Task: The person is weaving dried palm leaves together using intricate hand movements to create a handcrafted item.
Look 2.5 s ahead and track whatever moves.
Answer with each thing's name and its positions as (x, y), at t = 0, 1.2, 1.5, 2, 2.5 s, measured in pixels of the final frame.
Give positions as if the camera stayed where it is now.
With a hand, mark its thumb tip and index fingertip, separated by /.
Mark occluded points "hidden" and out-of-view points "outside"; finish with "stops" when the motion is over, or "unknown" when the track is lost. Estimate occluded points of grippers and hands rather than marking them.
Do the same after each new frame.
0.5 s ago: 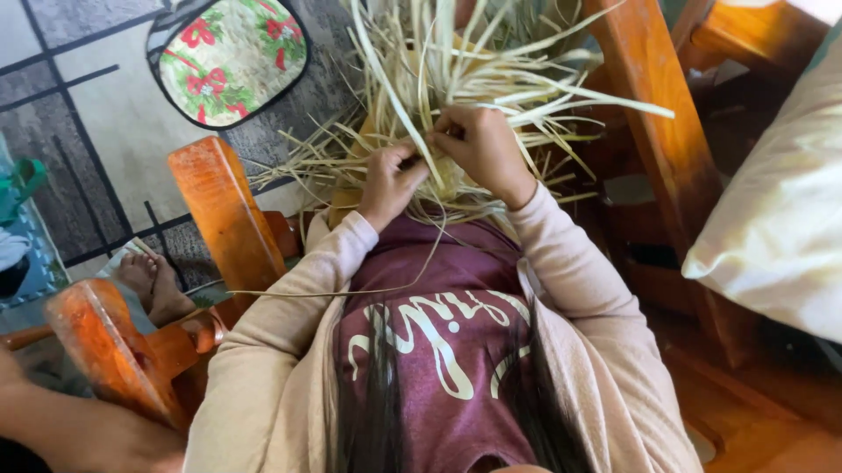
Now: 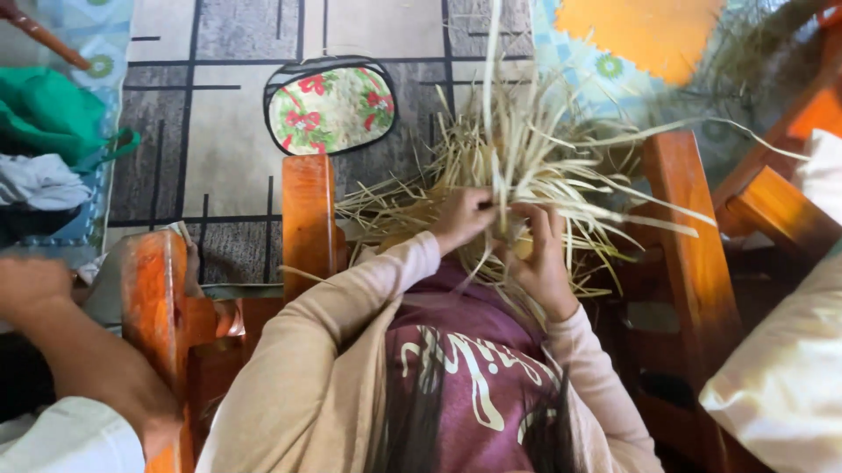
dried palm leaf weaving: (510, 204) (544, 179) (538, 161) stops
left hand: (508, 209)/(503, 213) (531, 180)/(502, 187) (532, 171)/(522, 170) (525, 170)/(528, 154) (397, 10)/(394, 2)
right hand: (492, 244)/(510, 209) (610, 280)/(604, 271) (537, 161)/(537, 151) (540, 173)/(539, 165) (545, 171)/(546, 156)

